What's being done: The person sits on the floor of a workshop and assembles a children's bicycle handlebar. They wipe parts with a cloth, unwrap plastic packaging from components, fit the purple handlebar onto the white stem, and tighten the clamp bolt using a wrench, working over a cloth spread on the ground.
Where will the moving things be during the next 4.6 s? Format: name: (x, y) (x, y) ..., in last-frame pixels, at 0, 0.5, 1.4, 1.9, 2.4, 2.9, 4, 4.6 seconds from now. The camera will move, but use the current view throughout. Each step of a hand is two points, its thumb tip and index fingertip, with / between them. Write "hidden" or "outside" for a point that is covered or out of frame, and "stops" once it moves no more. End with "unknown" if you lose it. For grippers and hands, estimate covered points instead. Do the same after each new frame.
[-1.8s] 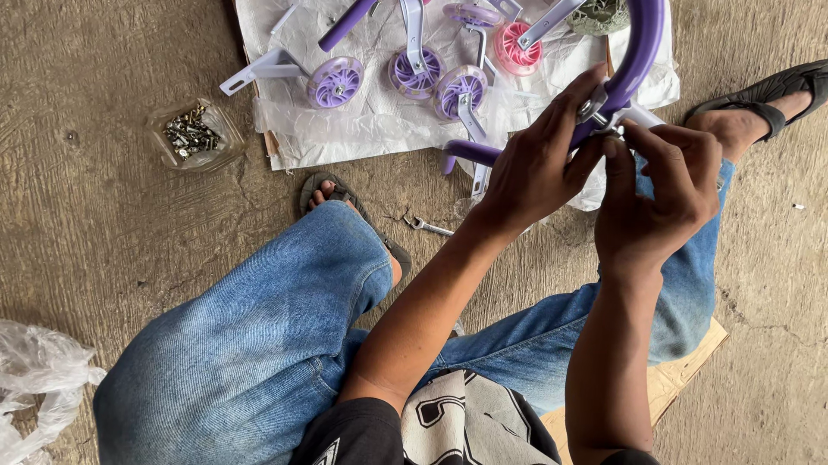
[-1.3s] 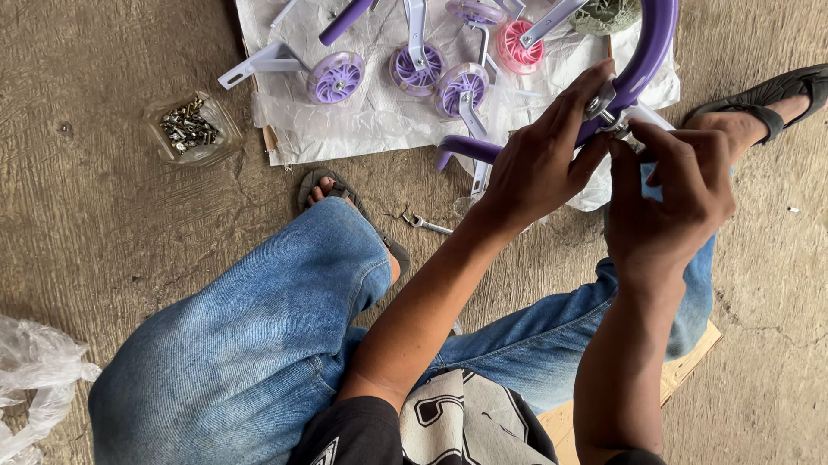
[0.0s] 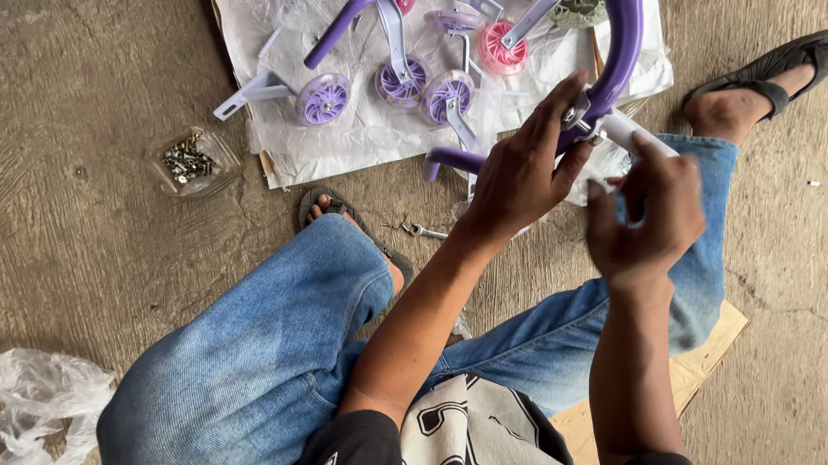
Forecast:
purple handlebar with white stem: (593, 114) (593, 119) (576, 94) (619, 185) (479, 264) (463, 242) (422, 236) (411, 254)
left hand: (592, 142)/(571, 73) (590, 145)/(575, 77) (581, 136)/(554, 92) (592, 269)/(577, 225) (477, 277)/(479, 268) (468, 282)/(454, 239) (397, 208)/(431, 226) (364, 225)/(416, 249)
right hand: (587, 167)/(625, 133) (569, 188)/(622, 132) (582, 192)/(574, 176) (652, 269)/(621, 252) unknown

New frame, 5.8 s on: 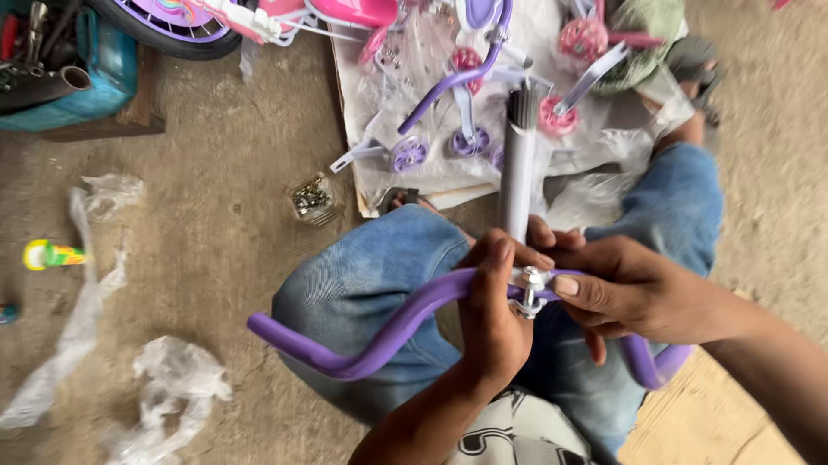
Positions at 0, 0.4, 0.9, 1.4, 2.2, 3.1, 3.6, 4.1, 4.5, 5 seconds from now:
purple handlebar with white stem: (524, 283) (530, 272) (530, 277) (528, 278) (533, 266) (525, 270) stops
left hand: (504, 245)/(542, 268) (490, 238)/(541, 257) (505, 243)/(540, 268) (508, 241)/(541, 270) (505, 241)/(546, 262) (496, 251)/(535, 258) (492, 250)/(534, 237) (494, 255)/(534, 222) (496, 252)/(537, 220) (501, 247)/(546, 207)
right hand: (567, 280)/(583, 318) (566, 254)/(544, 281) (567, 261)/(531, 273) (564, 261)/(520, 252) (588, 236)/(583, 233) (557, 282)/(531, 259) (552, 283)/(531, 257) (549, 281)/(529, 259) (555, 280)/(528, 263) (555, 285)/(535, 268)

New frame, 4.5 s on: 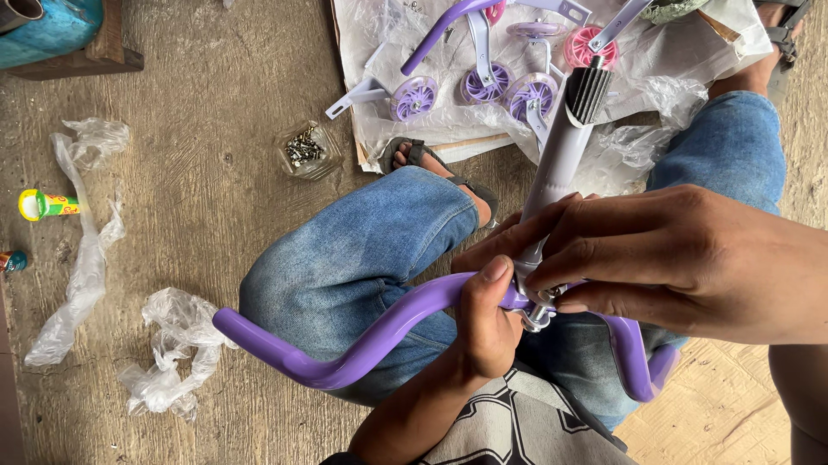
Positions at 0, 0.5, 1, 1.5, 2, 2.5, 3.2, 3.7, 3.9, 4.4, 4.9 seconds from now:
purple handlebar with white stem: (525, 289) (527, 289) (529, 287) (528, 292) (526, 285) (524, 292) (518, 294) (527, 290) (527, 282) (524, 257) (490, 249)
left hand: (500, 260)/(556, 215) (507, 259)/(569, 203) (509, 253)/(576, 216) (506, 256)/(575, 227) (508, 249)/(571, 210) (508, 254)/(562, 205) (502, 259)/(560, 214) (492, 252)/(555, 199) (482, 249)/(548, 191) (489, 244)/(516, 189) (475, 268)/(484, 220)
right hand: (572, 318)/(539, 291) (572, 319)/(547, 293) (573, 323)/(568, 288) (564, 323)/(542, 287) (560, 318)/(561, 279) (543, 306)/(551, 298) (547, 312)/(533, 292) (585, 267)/(571, 244) (555, 301)/(561, 244) (513, 289)/(522, 227) (489, 268)/(486, 240)

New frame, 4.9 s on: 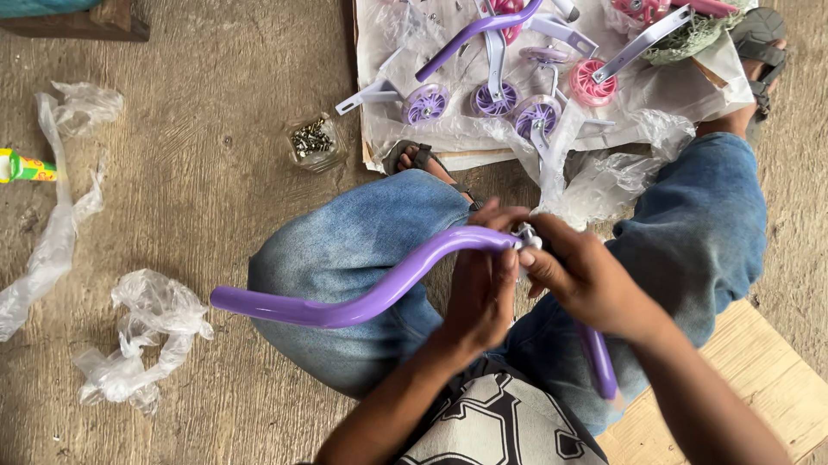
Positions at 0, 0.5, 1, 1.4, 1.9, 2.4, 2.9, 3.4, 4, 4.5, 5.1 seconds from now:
purple handlebar with white stem: (520, 240) (489, 272) (493, 282) (493, 294) (555, 307) (554, 297) (547, 302) (527, 342) (517, 354) (519, 354) (535, 355)
silver wrench: (505, 236) (505, 236) (505, 236) (505, 236) (505, 236) (533, 234) (572, 300) (631, 400) (615, 402) (614, 404) (590, 381)
left hand: (511, 254)/(516, 212) (482, 257)/(502, 250) (491, 266)/(507, 270) (489, 274)/(502, 280) (561, 308)/(567, 310) (559, 297)/(563, 302) (545, 304)/(553, 303) (530, 319)/(541, 322) (520, 339)/(530, 337) (521, 339)/(534, 335) (529, 357)/(542, 353)
right hand: (518, 259)/(511, 234) (483, 296)/(492, 258) (497, 308)/(503, 268) (750, 274)/(713, 249) (585, 225)/(587, 230) (568, 229)/(564, 233) (691, 334)/(669, 330) (588, 403)/(604, 404) (581, 415)/(600, 409) (581, 417)/(600, 411) (630, 404)/(610, 391)

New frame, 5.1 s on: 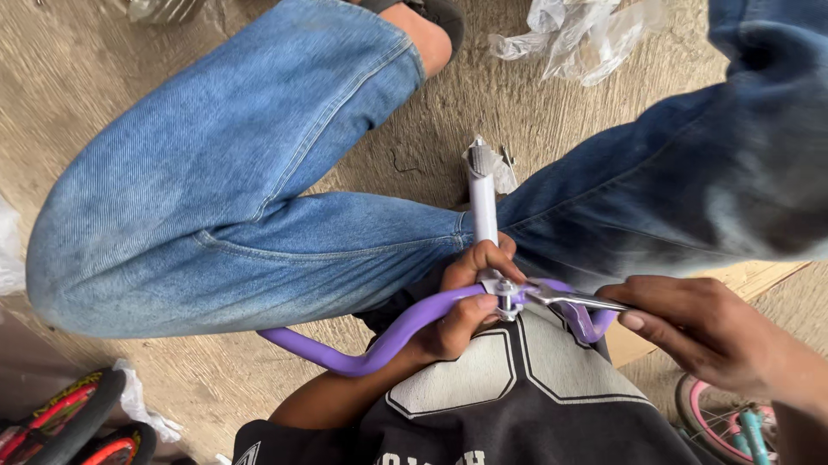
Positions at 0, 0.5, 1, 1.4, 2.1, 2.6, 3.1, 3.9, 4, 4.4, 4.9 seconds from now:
silver wrench: (582, 301) (589, 293) (572, 298) (562, 324) (614, 237) (589, 256) (588, 257) (583, 257) (583, 257) (583, 276) (600, 306)
left hand: (488, 303)/(512, 283) (486, 322)/(523, 276) (488, 305)/(525, 260) (486, 299)/(522, 261) (484, 289)/(515, 258) (487, 288)/(524, 254) (491, 288)/(524, 253) (487, 290)/(524, 253) (488, 291)/(524, 254) (484, 302)/(523, 257) (492, 303)/(524, 264)
right hand: (636, 323)/(612, 299) (597, 301)/(578, 289) (621, 343)/(596, 299) (552, 347)/(538, 314) (616, 236)/(588, 223) (650, 240)/(618, 254) (643, 241)/(612, 255) (637, 242)/(610, 255) (631, 242)/(607, 257) (630, 268)/(605, 280) (605, 332)/(585, 313)

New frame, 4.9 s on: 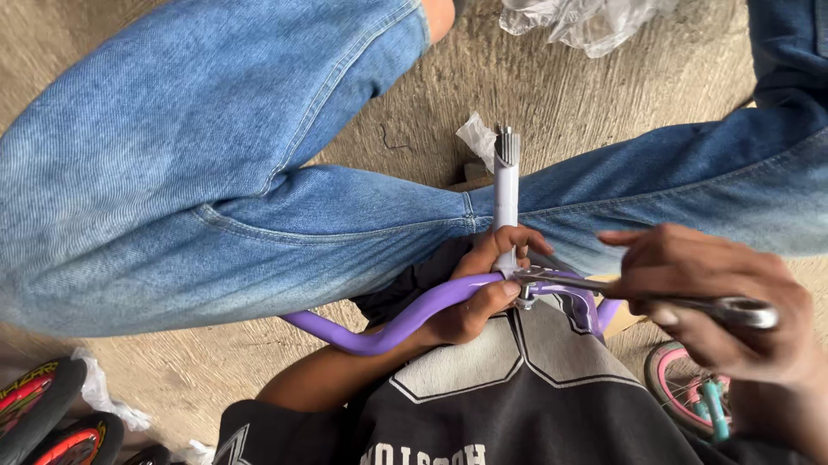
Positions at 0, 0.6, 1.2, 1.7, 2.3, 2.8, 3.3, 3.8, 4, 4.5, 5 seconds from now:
purple handlebar with white stem: (514, 279) (515, 275) (514, 266) (514, 267) (521, 273) (523, 264) (516, 264) (515, 255) (514, 254) (514, 255) (519, 247)
silver wrench: (627, 292) (609, 253) (625, 265) (630, 283) (643, 260) (616, 257) (615, 267) (612, 262) (625, 282) (625, 291) (561, 305)
left hand: (513, 289)/(544, 247) (510, 287)/(538, 247) (511, 276)/(540, 235) (513, 281)/(537, 241) (521, 285)/(542, 240) (522, 277)/(548, 233) (512, 288)/(549, 246) (507, 277)/(549, 240) (512, 277)/(550, 240) (508, 276)/(553, 235) (515, 267)/(553, 226)
right hand: (650, 321)/(625, 301) (592, 281)/(574, 253) (692, 277)/(649, 271) (665, 304)/(638, 283) (673, 279)/(632, 256) (675, 257)/(636, 260) (674, 269)/(633, 271) (672, 269)/(631, 269) (672, 298)/(639, 283) (659, 307)/(633, 291) (545, 312)/(556, 283)

